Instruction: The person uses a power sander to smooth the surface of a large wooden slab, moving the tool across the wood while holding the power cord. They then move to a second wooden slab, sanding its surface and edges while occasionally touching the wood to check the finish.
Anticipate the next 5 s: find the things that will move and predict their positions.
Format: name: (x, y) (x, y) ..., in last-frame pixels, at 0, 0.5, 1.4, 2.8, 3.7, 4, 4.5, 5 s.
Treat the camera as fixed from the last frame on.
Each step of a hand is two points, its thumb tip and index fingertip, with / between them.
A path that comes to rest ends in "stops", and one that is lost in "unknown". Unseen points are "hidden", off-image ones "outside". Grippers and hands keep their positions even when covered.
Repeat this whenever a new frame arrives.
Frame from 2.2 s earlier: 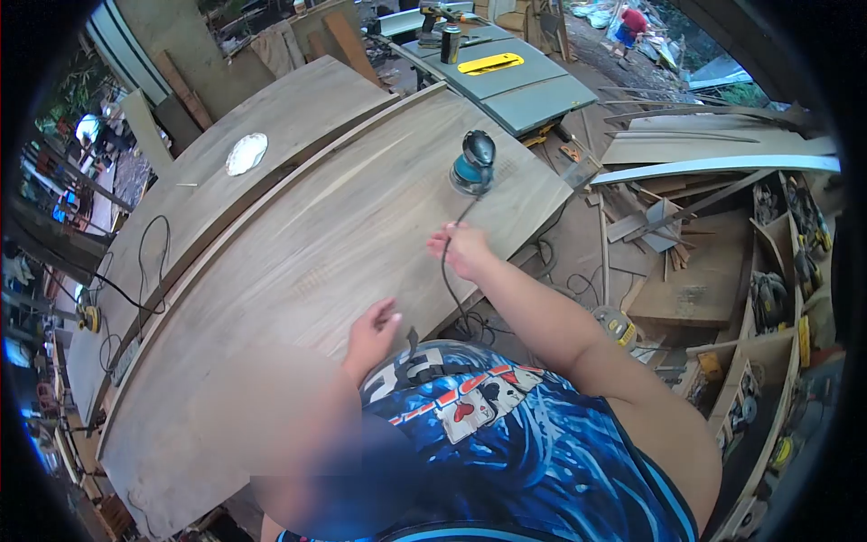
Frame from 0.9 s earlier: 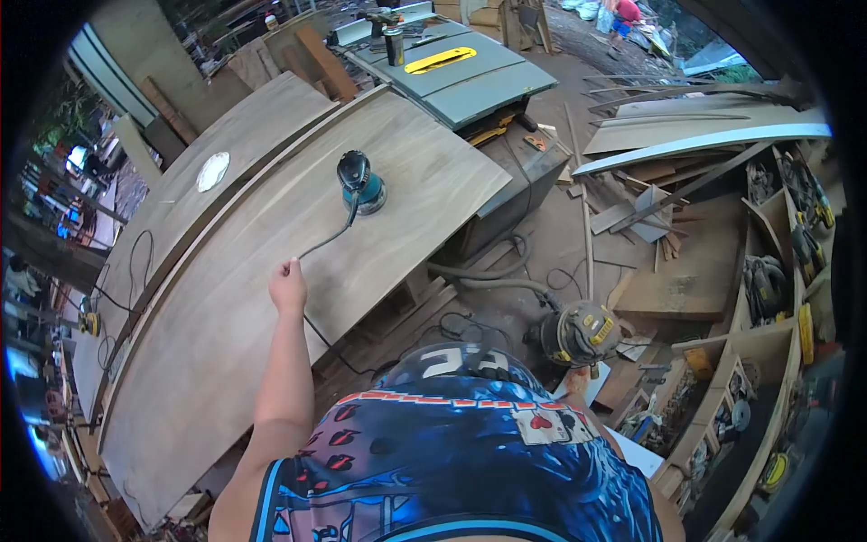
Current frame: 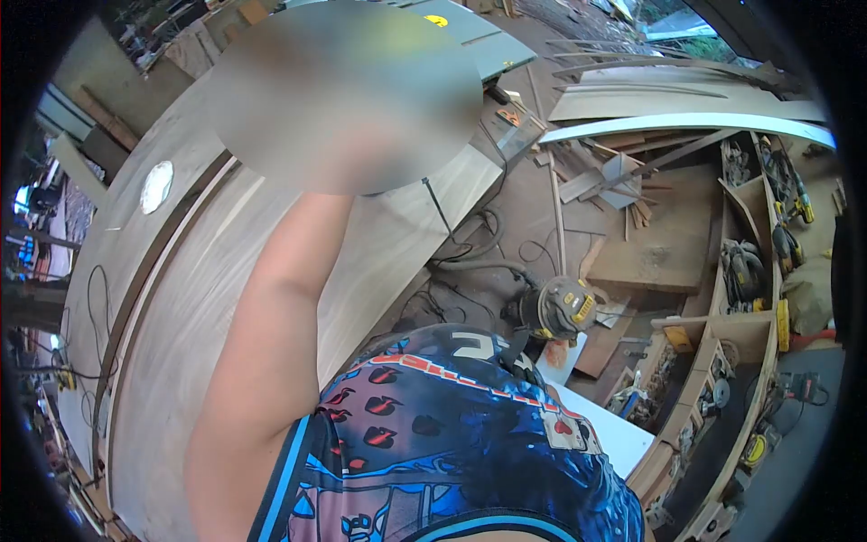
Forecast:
teal and black corded orbital sander: hidden hidden hidden (399, 124) (403, 133) (396, 133) (394, 134) (422, 146)
left hand: (396, 138)/(381, 138) (405, 137)/(403, 108) (409, 119)/(402, 94) (420, 110)/(403, 88) (426, 122)/(404, 99) (417, 121)/(394, 99) (415, 121)/(389, 104) (448, 140)/(422, 116)
right hand: (522, 389)/(528, 388) (516, 390)/(526, 389) (779, 465)/(784, 464) (506, 416)/(510, 419) (501, 298)/(508, 299) (490, 166)/(497, 162) (458, 151)/(475, 151) (491, 167)/(498, 167)

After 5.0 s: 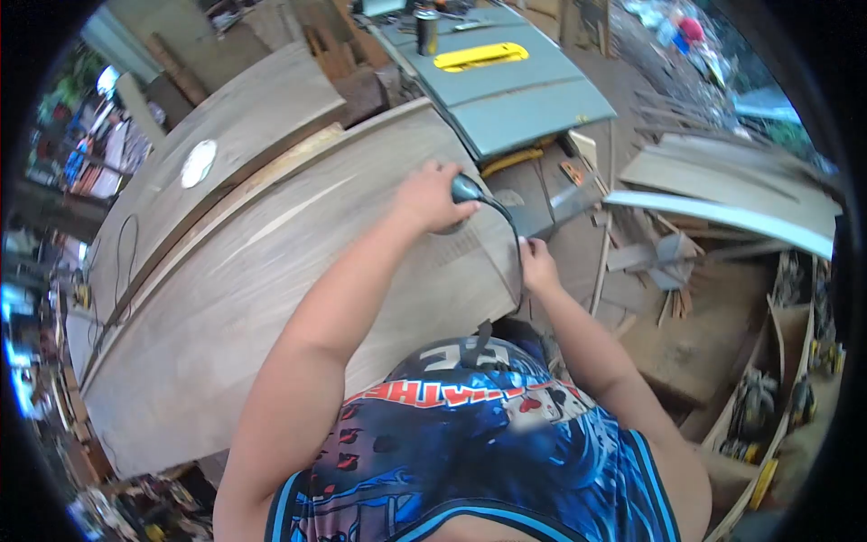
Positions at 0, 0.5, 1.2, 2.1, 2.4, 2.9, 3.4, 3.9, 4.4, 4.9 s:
teal and black corded orbital sander: (454, 202) (452, 220) (474, 195) (480, 224) (466, 229) (477, 220) (473, 215) (449, 194) (441, 202) (481, 205)
left hand: (475, 210)/(457, 173) (474, 213)/(421, 169) (295, 306)/(260, 301) stops
right hand: (523, 239)/(534, 239) (431, 218)/(423, 168) (470, 184)/(467, 154) (479, 219)/(473, 187) (469, 225)/(454, 194) (482, 219)/(464, 187) (482, 213)/(461, 180) (456, 195)/(439, 165) (452, 203)/(437, 176) (488, 201)/(476, 171)

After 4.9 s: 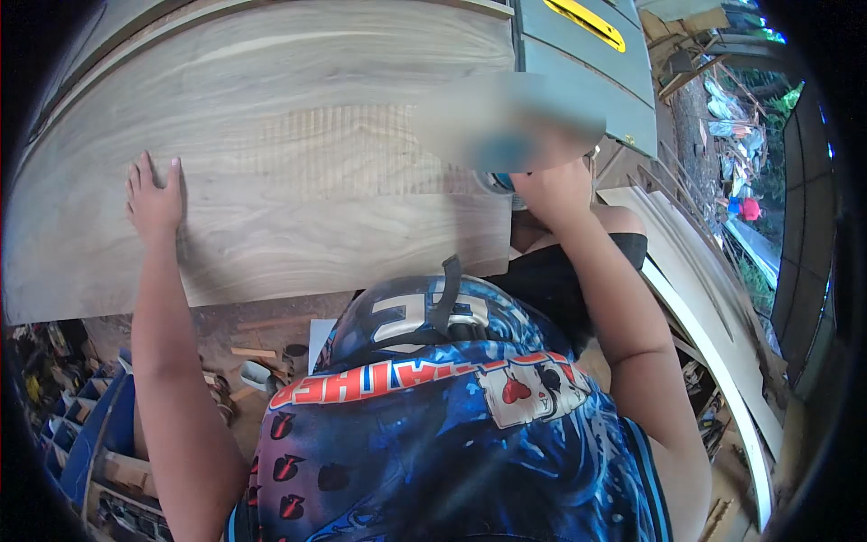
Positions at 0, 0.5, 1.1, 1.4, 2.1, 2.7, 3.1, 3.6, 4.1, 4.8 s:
teal and black corded orbital sander: (507, 160) (482, 177) (477, 175) (467, 176) (381, 165) (514, 126) (504, 103) (500, 75) (505, 83) (511, 77)
right hand: (516, 160)/(528, 121) (492, 178)/(498, 136) (491, 178)/(494, 137) (478, 179)/(481, 137) (379, 176)/(368, 148) (523, 124)/(540, 93) (517, 95)/(536, 69) (503, 72)/(521, 44) (514, 77)/(531, 49) (517, 75)/(534, 47)

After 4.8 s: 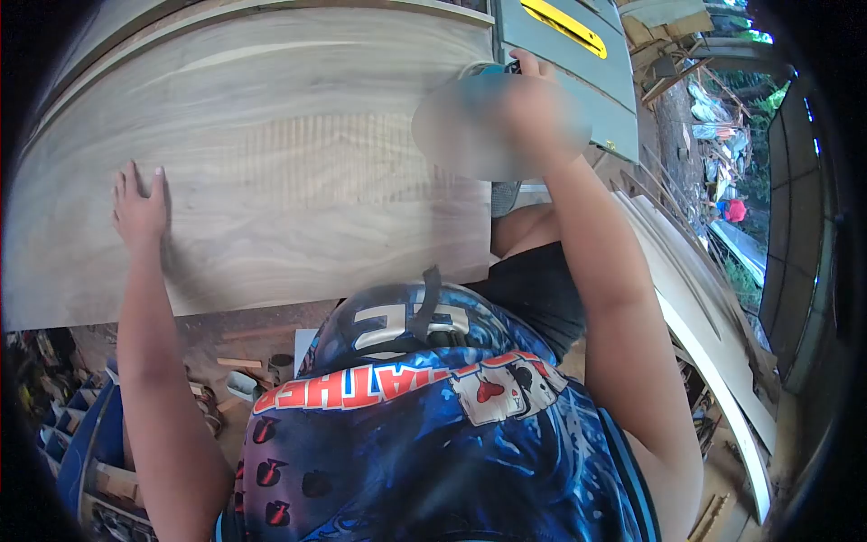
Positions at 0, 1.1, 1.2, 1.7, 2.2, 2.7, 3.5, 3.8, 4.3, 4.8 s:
teal and black corded orbital sander: (489, 85) (475, 90) (469, 91) (488, 86) (496, 90) (479, 92) (480, 86) (481, 88) (482, 92) (399, 162)
right hand: (496, 83)/(513, 56) (485, 84)/(499, 54) (481, 83)/(496, 52) (494, 86)/(512, 57) (506, 85)/(524, 59) (489, 84)/(505, 55) (487, 82)/(503, 54) (488, 87)/(504, 60) (492, 86)/(507, 59) (399, 173)/(404, 132)

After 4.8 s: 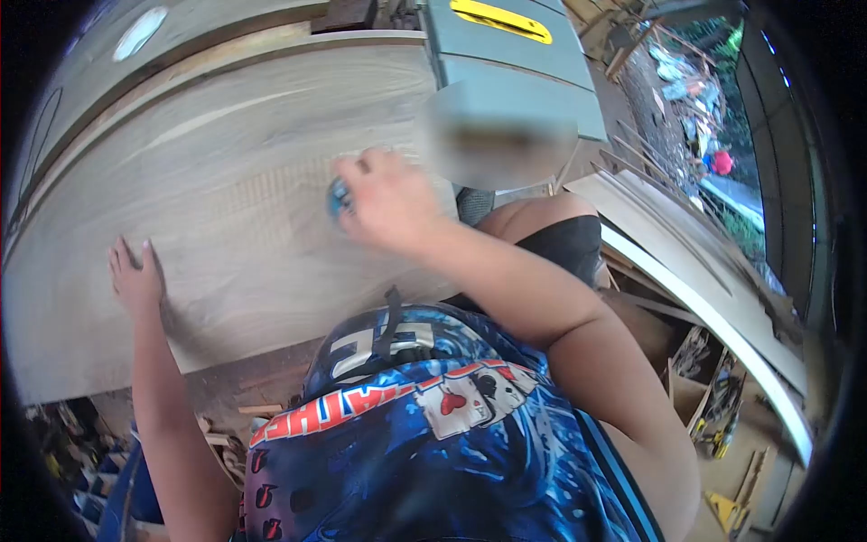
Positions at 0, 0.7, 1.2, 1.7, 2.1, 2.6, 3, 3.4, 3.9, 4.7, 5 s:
teal and black corded orbital sander: (349, 201) (432, 147) (423, 147) (412, 153) (427, 148) (340, 193) (383, 198) (428, 187) (411, 202) (378, 192) (389, 197)
right hand: (352, 210)/(349, 171) (440, 145)/(447, 104) (432, 145)/(431, 104) (421, 151)/(416, 111) (434, 148)/(431, 110) (345, 202)/(334, 157) (393, 207)/(388, 161) (433, 188)/(438, 143) (416, 206)/(416, 159) (370, 185)/(393, 162) (382, 189)/(402, 166)

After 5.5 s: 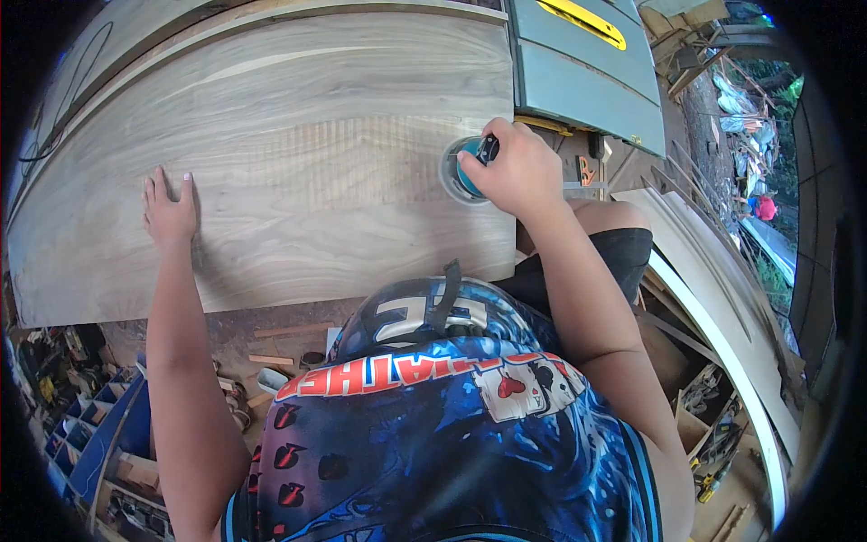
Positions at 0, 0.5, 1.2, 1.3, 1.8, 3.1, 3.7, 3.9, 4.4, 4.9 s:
teal and black corded orbital sander: (473, 167) (477, 167) (478, 164) (478, 163) (478, 162) (465, 165) (452, 168) (443, 167) (370, 181) (436, 179)
right hand: (468, 157)/(492, 142) (473, 155)/(498, 143) (474, 151)/(498, 137) (473, 150)/(498, 136) (473, 148)/(497, 134) (461, 155)/(485, 140) (447, 158)/(471, 141) (436, 159)/(459, 139) (352, 195)/(370, 166) (433, 187)/(451, 159)

